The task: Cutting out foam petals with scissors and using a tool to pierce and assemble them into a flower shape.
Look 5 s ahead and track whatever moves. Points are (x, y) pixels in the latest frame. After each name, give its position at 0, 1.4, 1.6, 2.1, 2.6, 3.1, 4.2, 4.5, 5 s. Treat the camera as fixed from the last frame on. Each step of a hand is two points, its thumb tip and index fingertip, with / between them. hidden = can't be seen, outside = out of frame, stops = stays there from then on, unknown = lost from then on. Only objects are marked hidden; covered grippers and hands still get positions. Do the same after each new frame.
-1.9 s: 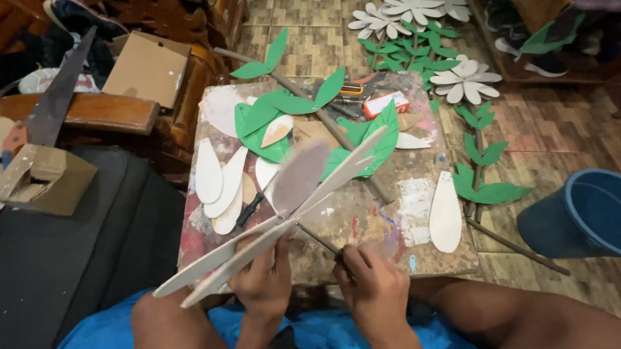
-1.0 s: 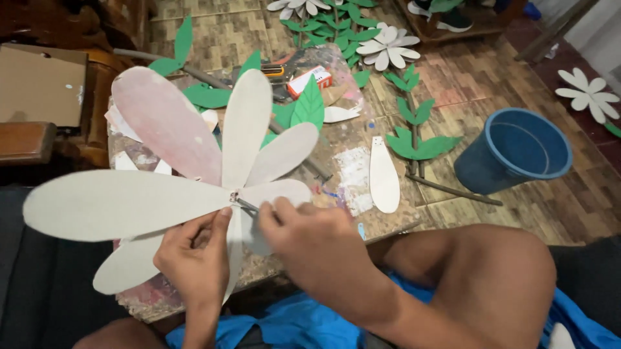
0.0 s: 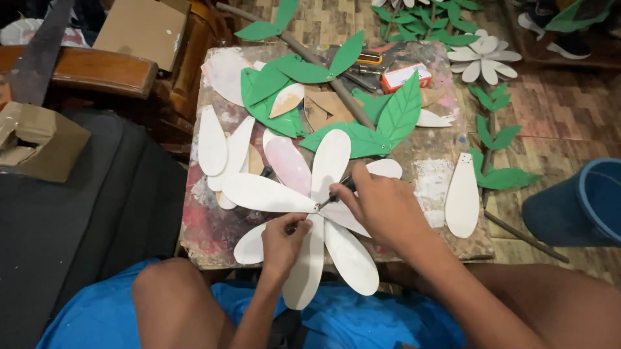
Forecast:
white foam flower with one pink petal: (317, 208) (317, 208) (318, 207) (315, 209) (316, 182) (338, 175) (322, 210) (326, 220) (312, 203)
black-handled screwdriver: (336, 195) (338, 191) (336, 193) (337, 196) (334, 169) (351, 164) (341, 187) (343, 204) (335, 188)
left hand: (311, 219)/(308, 215) (311, 219)/(308, 215) (313, 222)/(308, 214) (195, 208)/(184, 208) (208, 175)/(197, 169) (211, 166)/(197, 175) (193, 194)/(183, 211) (198, 212)/(192, 206) (295, 215)/(302, 191)
right hand: (335, 189)/(361, 188) (346, 194)/(341, 183) (355, 196)/(338, 183) (361, 201)/(338, 188) (351, 176)/(333, 158) (364, 180)/(351, 169) (349, 174)/(349, 151) (346, 202)/(349, 185) (310, 189)/(317, 179)

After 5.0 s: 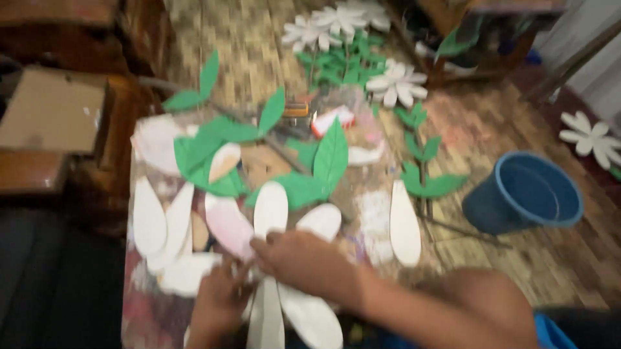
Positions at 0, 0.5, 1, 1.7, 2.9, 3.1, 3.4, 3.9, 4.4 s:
black-handled screwdriver: (281, 258) (271, 245) (271, 248) (272, 253) (266, 262) (271, 263) (268, 266) (273, 261) (276, 259)
left hand: (255, 285)/(256, 258) (273, 272)/(278, 265) (266, 281)/(272, 271) (271, 276)/(275, 272) (272, 271)/(276, 267) (275, 271)/(278, 266) (278, 271)/(281, 261) (287, 268)/(260, 268) (285, 267)/(280, 258)
right hand: (257, 264)/(263, 252) (282, 262)/(256, 261) (264, 256)/(284, 248) (264, 264)/(272, 240) (280, 279)/(265, 258) (270, 258)/(292, 244) (294, 262)/(281, 261) (274, 254)/(286, 247) (279, 256)/(302, 244)

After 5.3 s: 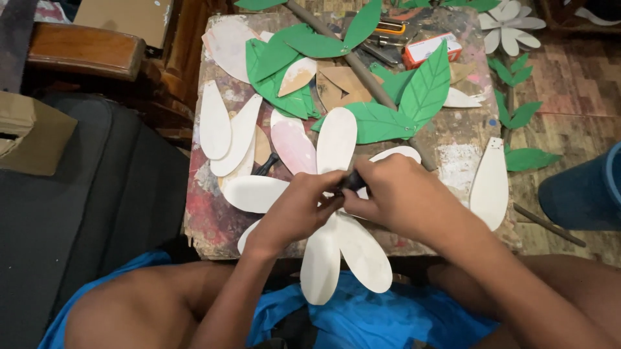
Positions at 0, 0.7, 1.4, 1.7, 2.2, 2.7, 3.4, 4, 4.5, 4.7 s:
white foam flower with one pink petal: (329, 199) (329, 196) (331, 198) (331, 199) (331, 199) (331, 199) (334, 205) (334, 204) (337, 213) (334, 220)
black-handled screwdriver: (350, 182) (352, 179) (349, 194) (358, 202) (402, 191) (409, 196) (379, 217) (373, 220) (370, 227) (370, 237)
left hand: (346, 204)/(353, 189) (339, 200)/(356, 185) (362, 211)/(355, 192) (326, 207)/(328, 200) (234, 174)/(240, 173) (224, 174)/(227, 166) (241, 171)/(242, 171) (211, 150)/(242, 169) (270, 212)/(275, 167) (291, 188)/(287, 192)
right hand: (346, 200)/(372, 189) (355, 193)/(348, 196) (340, 204)/(350, 188) (358, 213)/(360, 202) (413, 195)/(407, 193) (430, 210)/(421, 192) (384, 231)/(394, 222) (376, 235)/(389, 229) (375, 232)/(395, 250) (373, 248)/(390, 255)

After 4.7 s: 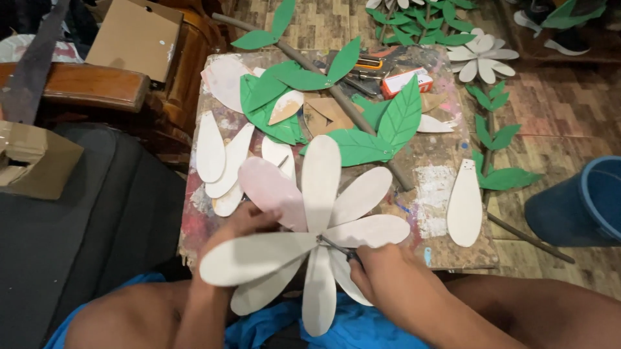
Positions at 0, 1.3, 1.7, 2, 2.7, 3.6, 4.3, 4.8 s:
white foam flower with one pink petal: (319, 239) (293, 213) (297, 215) (301, 212) (305, 205) (312, 200) (313, 204) (314, 207)
black-handled screwdriver: (352, 254) (341, 251) (341, 255) (350, 253) (355, 237) (361, 215) (364, 215) (366, 217)
left hand: (279, 210)/(276, 214) (174, 195)/(215, 170) (176, 210)/(258, 183) (180, 228)/(233, 180) (221, 237)/(297, 214) (274, 218)/(291, 205) (263, 208)/(288, 187) (261, 207)/(286, 189)
right hand: (355, 264)/(371, 271) (348, 246)/(330, 265) (347, 249)/(331, 269) (357, 240)/(341, 271) (350, 247)/(357, 238) (363, 227)/(366, 208) (369, 226)/(369, 207) (369, 236)/(370, 208)

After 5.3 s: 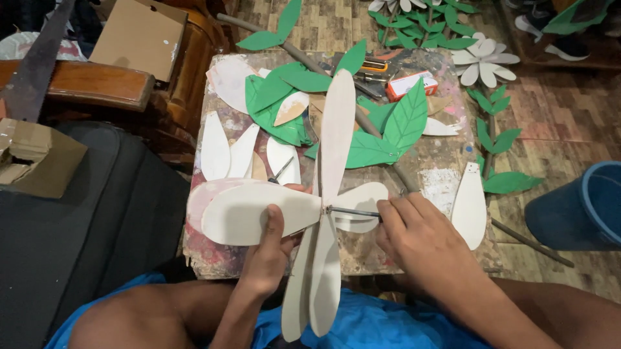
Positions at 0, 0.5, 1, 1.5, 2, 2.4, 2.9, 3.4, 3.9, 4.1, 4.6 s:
white foam flower with one pink petal: (325, 208) (326, 209) (343, 225) (320, 210) (318, 211) (317, 214) (319, 211) (320, 213) (327, 218) stops
black-handled screwdriver: (378, 215) (381, 214) (385, 244) (379, 236) (374, 239) (374, 248) (377, 231) (376, 229) (375, 230) (380, 233) (381, 238)
left hand: (273, 207)/(293, 198) (274, 207)/(299, 192) (286, 210)/(319, 201) (304, 213)/(300, 189) (304, 213)/(298, 188) (303, 219)/(304, 191) (308, 218)/(304, 190) (306, 213)/(305, 191) (314, 214)/(312, 193) stops
right hand: (383, 222)/(383, 201) (384, 227)/(385, 200) (378, 243)/(389, 223) (384, 256)/(367, 227) (379, 258)/(364, 230) (384, 244)/(357, 253) (381, 237)/(391, 237) (375, 241)/(376, 226) (391, 237)/(376, 222) (385, 243)/(387, 239) (386, 247)/(384, 230)

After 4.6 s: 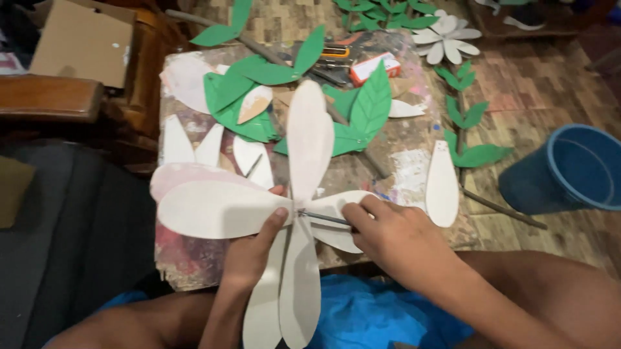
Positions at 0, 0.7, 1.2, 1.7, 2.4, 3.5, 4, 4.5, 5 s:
right hand: (357, 232)/(353, 216) (356, 236)/(354, 214) (347, 232)/(337, 232) (354, 240)/(352, 225) (357, 210)/(347, 208) (363, 214)/(347, 201) (372, 219)/(354, 212) (375, 220)/(353, 211) (364, 220)/(349, 219)

